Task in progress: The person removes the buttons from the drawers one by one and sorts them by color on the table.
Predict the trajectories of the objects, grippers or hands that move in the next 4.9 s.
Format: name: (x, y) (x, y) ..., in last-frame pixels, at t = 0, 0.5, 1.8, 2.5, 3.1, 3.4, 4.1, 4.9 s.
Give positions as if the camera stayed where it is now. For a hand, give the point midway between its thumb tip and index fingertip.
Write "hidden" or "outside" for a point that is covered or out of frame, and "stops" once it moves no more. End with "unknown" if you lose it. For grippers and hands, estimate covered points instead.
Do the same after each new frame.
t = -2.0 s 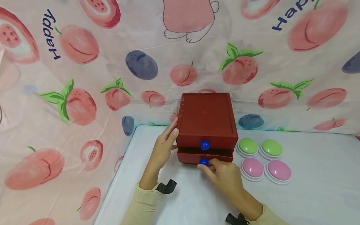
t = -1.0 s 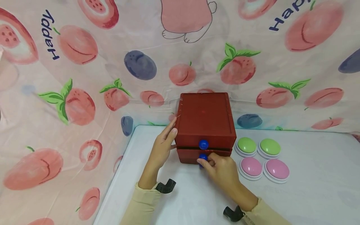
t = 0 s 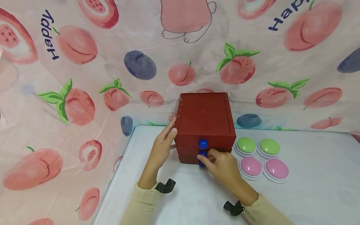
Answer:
red drawer with blue knob: (197, 160) (197, 160) (202, 165) (203, 174) stops
right hand: (203, 160) (204, 165) (205, 175) (205, 191) (204, 196) (205, 197) (195, 174) (190, 171)

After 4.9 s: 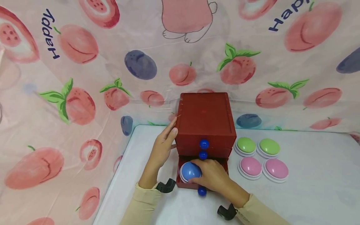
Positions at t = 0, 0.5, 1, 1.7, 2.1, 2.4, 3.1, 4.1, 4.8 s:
blue button with white base: (191, 172) (190, 172) (190, 171) (191, 170) (190, 170) (190, 170) (190, 171) (229, 180) (255, 190)
right hand: (191, 171) (191, 171) (191, 170) (193, 170) (192, 172) (192, 170) (191, 170) (228, 179) (255, 188)

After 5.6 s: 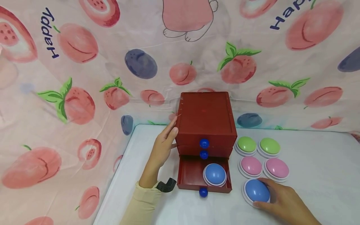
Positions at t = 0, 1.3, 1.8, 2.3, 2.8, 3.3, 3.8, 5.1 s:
blue button with white base: (215, 174) (215, 174) (215, 174) (217, 175) (216, 174) (216, 175) (215, 172) (261, 174)
right hand: (254, 191) (247, 176) (220, 174) (216, 174) (215, 174) (214, 174) (211, 172) (254, 174)

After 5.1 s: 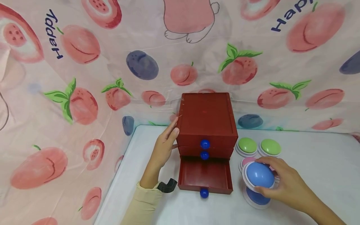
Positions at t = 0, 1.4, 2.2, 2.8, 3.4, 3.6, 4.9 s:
blue button with white base: (259, 176) (289, 199) stops
right hand: (254, 175) (284, 197) (283, 193) (270, 180) (240, 178) (227, 179) (201, 191)

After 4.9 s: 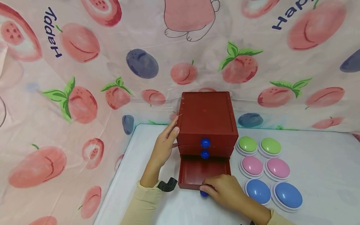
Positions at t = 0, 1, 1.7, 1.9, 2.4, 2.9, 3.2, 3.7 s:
red drawer with blue knob: (205, 174) (204, 165) (204, 165) (204, 165) (205, 164) (204, 164) (204, 163) (204, 159)
right hand: (201, 190) (202, 172) (202, 175) (204, 178) (205, 179) (206, 178) (206, 175) (205, 167)

